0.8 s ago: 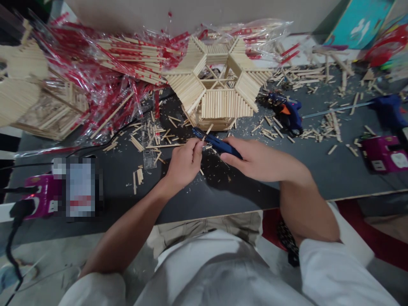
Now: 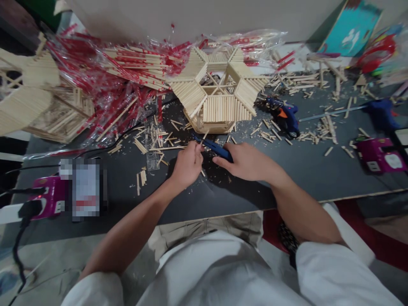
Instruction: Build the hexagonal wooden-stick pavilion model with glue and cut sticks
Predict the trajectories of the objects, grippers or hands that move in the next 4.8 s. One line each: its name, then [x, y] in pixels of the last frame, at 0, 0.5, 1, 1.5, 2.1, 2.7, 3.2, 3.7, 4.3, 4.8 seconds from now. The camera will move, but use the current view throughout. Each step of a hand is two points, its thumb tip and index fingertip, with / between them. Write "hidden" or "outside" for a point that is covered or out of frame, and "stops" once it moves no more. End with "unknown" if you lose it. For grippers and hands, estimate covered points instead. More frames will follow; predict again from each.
blue-handled cutting pliers: [215, 148] [216, 149] [216, 149] [213, 157] [215, 159] [214, 159] [214, 158] [214, 158] [226, 153] [229, 155]
short wooden stick piece: [205, 137] [204, 137] [204, 137] [200, 145] [202, 152] [202, 153] [201, 151] [202, 150] [194, 142] [190, 137]
wooden stick offcut: hidden hidden hidden [197, 171] [200, 178] [197, 178] [198, 177] [198, 178] [200, 187] [200, 187]
left hand: [200, 145]/[202, 152] [201, 144]/[202, 153] [202, 147]/[200, 152] [202, 159]/[198, 130] [207, 165]/[210, 147] [205, 166]/[210, 147] [206, 166]/[210, 146] [206, 167]/[210, 142] [197, 140]/[197, 137] [198, 139]/[187, 132]
right hand: [214, 158]/[227, 160] [216, 157]/[227, 160] [214, 156]/[227, 161] [213, 166]/[224, 166] [217, 168]/[228, 167] [216, 168]/[227, 166] [215, 166]/[228, 166] [216, 165]/[228, 164] [226, 162]/[236, 159] [232, 166]/[234, 144]

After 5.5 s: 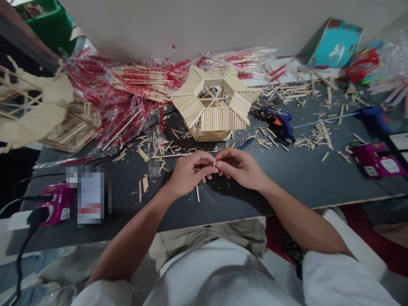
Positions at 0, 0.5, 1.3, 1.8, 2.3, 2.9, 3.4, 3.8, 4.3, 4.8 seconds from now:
blue glue gun with orange trigger: [279, 122] [279, 122] [280, 120] [290, 96] [311, 48] [237, 75] [224, 86] [223, 87] [223, 86] [225, 83]
short wooden stick piece: [214, 163] [215, 167] [198, 146] [183, 117] [188, 123] stops
left hand: [221, 170]/[213, 163] [218, 175]/[217, 160] [201, 154]/[194, 138] [190, 130]/[183, 115] [193, 137]/[188, 121] [192, 138]/[187, 124] [194, 139]/[187, 123] [193, 140]/[188, 124] [192, 141]/[188, 124] [196, 137]/[190, 123]
right hand: [215, 166]/[216, 162] [215, 164]/[217, 166] [281, 127]/[288, 122] unknown

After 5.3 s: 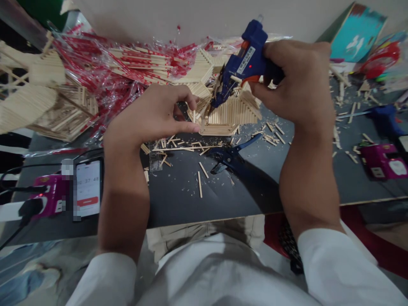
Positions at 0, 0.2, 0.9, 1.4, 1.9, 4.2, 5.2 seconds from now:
blue glue gun with orange trigger: [245, 63] [247, 60] [250, 57] [251, 55] [253, 55] [298, 109] [298, 109]
short wooden stick piece: [194, 116] [194, 117] [195, 116] [194, 117] [194, 117] [195, 115] [217, 94]
left hand: [202, 129]/[195, 113] [203, 129]/[195, 113] [202, 131]/[195, 114] [202, 130]/[195, 114] [202, 131]/[194, 115] [200, 130]/[195, 112] [225, 106]/[211, 88]
right hand: [256, 85]/[263, 77] [257, 84]/[261, 75] [256, 82]/[253, 70] [256, 80]/[252, 61] [253, 77]/[251, 57] [291, 106]/[306, 109] [213, 102]/[205, 106]

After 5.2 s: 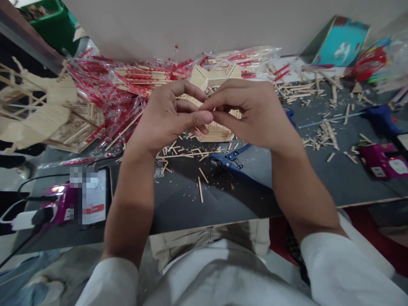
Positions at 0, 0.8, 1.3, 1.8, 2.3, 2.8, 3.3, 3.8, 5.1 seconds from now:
short wooden stick piece: [209, 107] [207, 105] [197, 113] [202, 118] [205, 114] [202, 120] stops
left hand: [217, 117]/[204, 102] [217, 108]/[204, 99] [196, 116]/[197, 116] [198, 127]/[199, 123] [201, 134]/[200, 128] [206, 138]/[199, 133] [201, 140]/[200, 130] [203, 137]/[205, 129] [202, 131]/[202, 132]
right hand: [206, 115]/[200, 117] [207, 125]/[205, 110] [210, 131]/[200, 111] [207, 131]/[200, 117] [213, 113]/[209, 113] [216, 123]/[206, 121] [212, 123]/[206, 121] [210, 123]/[206, 124] [215, 122]/[207, 128]

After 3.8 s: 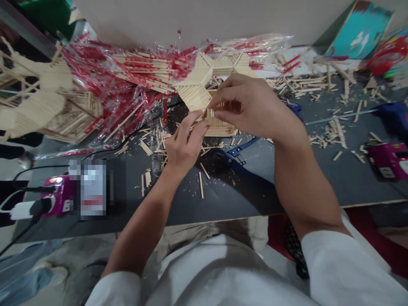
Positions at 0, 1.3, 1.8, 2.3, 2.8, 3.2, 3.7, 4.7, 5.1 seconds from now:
left hand: [206, 131]/[208, 121] [205, 123]/[205, 125] [204, 126]/[201, 123] [206, 124]/[201, 124] [206, 124]/[201, 124] [205, 126]/[198, 121] [206, 125]/[200, 125] stops
right hand: [214, 115]/[209, 116] [219, 114]/[210, 120] [216, 116]/[212, 123] [217, 117]/[211, 124] [219, 114]/[210, 123] [220, 111]/[210, 121] [225, 109]/[210, 114] [233, 101]/[221, 101] [277, 70]/[272, 77]

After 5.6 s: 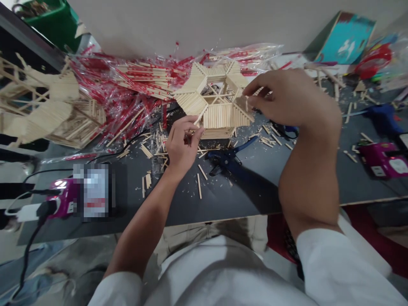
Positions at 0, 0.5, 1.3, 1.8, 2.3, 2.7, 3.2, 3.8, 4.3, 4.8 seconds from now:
long wooden stick: hidden [191, 151] [197, 144] [202, 142] [212, 136] [233, 128] [192, 139] [197, 160] stops
left hand: [202, 130]/[196, 131] [191, 132]/[185, 130] [194, 145]/[192, 146] [207, 147]/[209, 145] [199, 142]/[200, 138] [191, 134]/[193, 131] [182, 126]/[192, 135] [206, 135]/[207, 150] stops
right hand: [254, 99]/[245, 100] [243, 109]/[239, 106] [246, 107]/[240, 107] [225, 131]/[221, 135] unknown

